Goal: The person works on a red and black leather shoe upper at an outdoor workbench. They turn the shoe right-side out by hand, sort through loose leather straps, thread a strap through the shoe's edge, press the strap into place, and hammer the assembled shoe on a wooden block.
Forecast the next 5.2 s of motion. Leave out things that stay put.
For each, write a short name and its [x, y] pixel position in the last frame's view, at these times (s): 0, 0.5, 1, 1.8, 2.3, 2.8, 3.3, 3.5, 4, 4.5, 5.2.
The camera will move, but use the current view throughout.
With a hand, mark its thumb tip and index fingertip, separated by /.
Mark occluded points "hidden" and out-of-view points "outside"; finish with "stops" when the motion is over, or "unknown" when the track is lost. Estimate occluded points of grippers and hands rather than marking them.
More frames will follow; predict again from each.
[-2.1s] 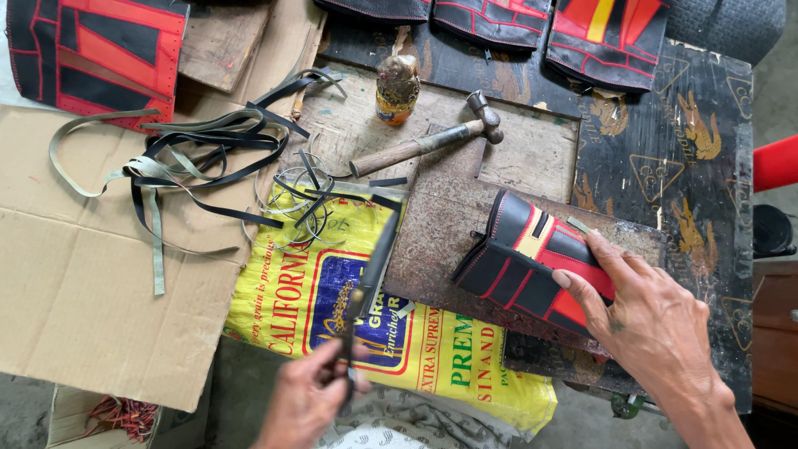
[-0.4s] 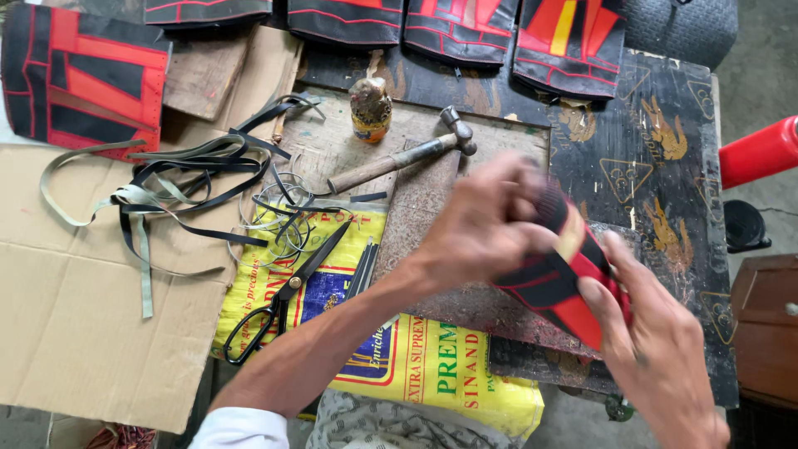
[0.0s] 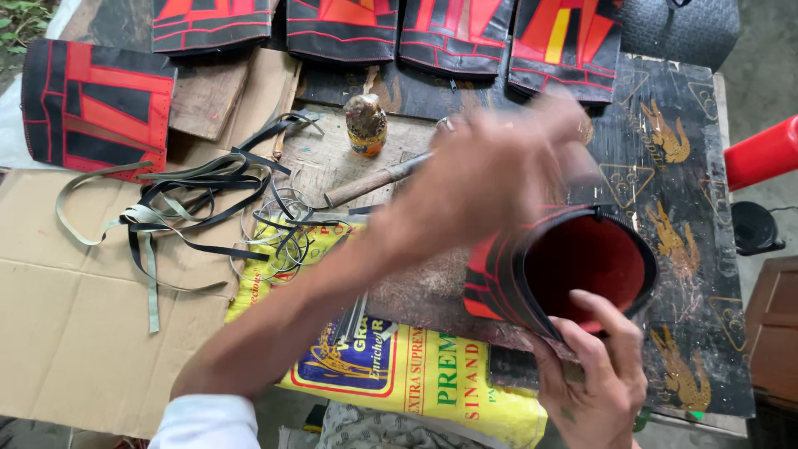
red and black leather shoe upper: [561, 274] [544, 274] [507, 256] [488, 303] [506, 288] [486, 270] [484, 247] [491, 245] [494, 235] [497, 234] [508, 300]
wooden-handled hammer: [389, 176] [387, 183] [365, 91] [559, 200] [544, 215] [543, 232] [549, 267] [560, 281] [573, 261] [568, 267] [541, 212]
left hand: [553, 193]/[545, 175] [469, 147]/[451, 127] [517, 104]/outside [560, 228]/[558, 205] [559, 232]/[560, 218] [564, 246]/[566, 225] [563, 292]/[562, 267] [578, 306]/[583, 272] [573, 293]/[568, 268] [579, 291]/[576, 268] [573, 236]/[565, 219]
right hand: [528, 338]/[560, 316] [516, 346]/[540, 332] [497, 327]/[509, 309] [481, 343]/[491, 318] [499, 321]/[504, 307] [492, 316]/[508, 300] [507, 328]/[514, 308] [510, 336]/[519, 315] [510, 329]/[519, 312] [513, 333]/[518, 314] [491, 334]/[511, 313]

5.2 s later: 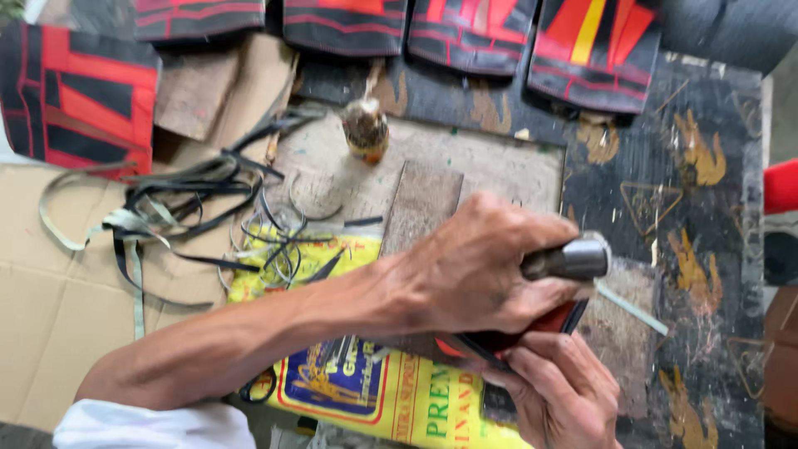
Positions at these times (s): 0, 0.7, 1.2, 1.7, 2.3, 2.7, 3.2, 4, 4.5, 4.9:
red and black leather shoe upper: [511, 334] [496, 344] [498, 330] [503, 330] [497, 259] [490, 251] [496, 259] [504, 230] [482, 262] [462, 283]
wooden-handled hammer: [556, 261] [521, 273] [531, 253] [560, 268] [555, 315] [567, 296] [554, 307] [238, 332] [403, 418] [412, 396]
left hand: [590, 294]/[583, 270] [557, 312]/[542, 273] [572, 284]/[545, 259] [604, 304]/[571, 274] [611, 351]/[579, 316] [614, 343]/[580, 307] [566, 346]/[573, 297] [356, 438]/[396, 417] [461, 372]/[463, 349] [455, 338]/[460, 320]
right hand: [490, 369]/[513, 350] [476, 401]/[491, 372] [478, 377]/[495, 354] [485, 363]/[502, 337] [513, 346]/[524, 320] [501, 343]/[527, 320] [573, 279]/[590, 241] [562, 256]/[559, 194] [507, 340]/[486, 295] [480, 349]/[450, 306]

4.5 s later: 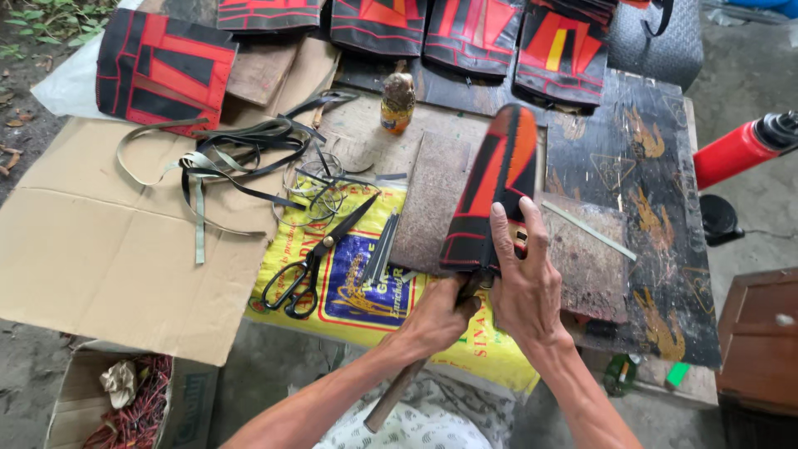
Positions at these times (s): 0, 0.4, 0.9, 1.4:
red and black leather shoe upper: [493, 193] [475, 218] [472, 234] [451, 205]
wooden-handled hammer: [424, 349] [427, 341] [430, 296] [422, 272]
left hand: [473, 303]/[473, 288] [464, 285]/[467, 273] [434, 300]/[434, 287] [426, 279]/[424, 269]
right hand: [512, 266]/[499, 210] [489, 281]/[468, 230] [458, 212]/[504, 159] [444, 174]/[458, 120]

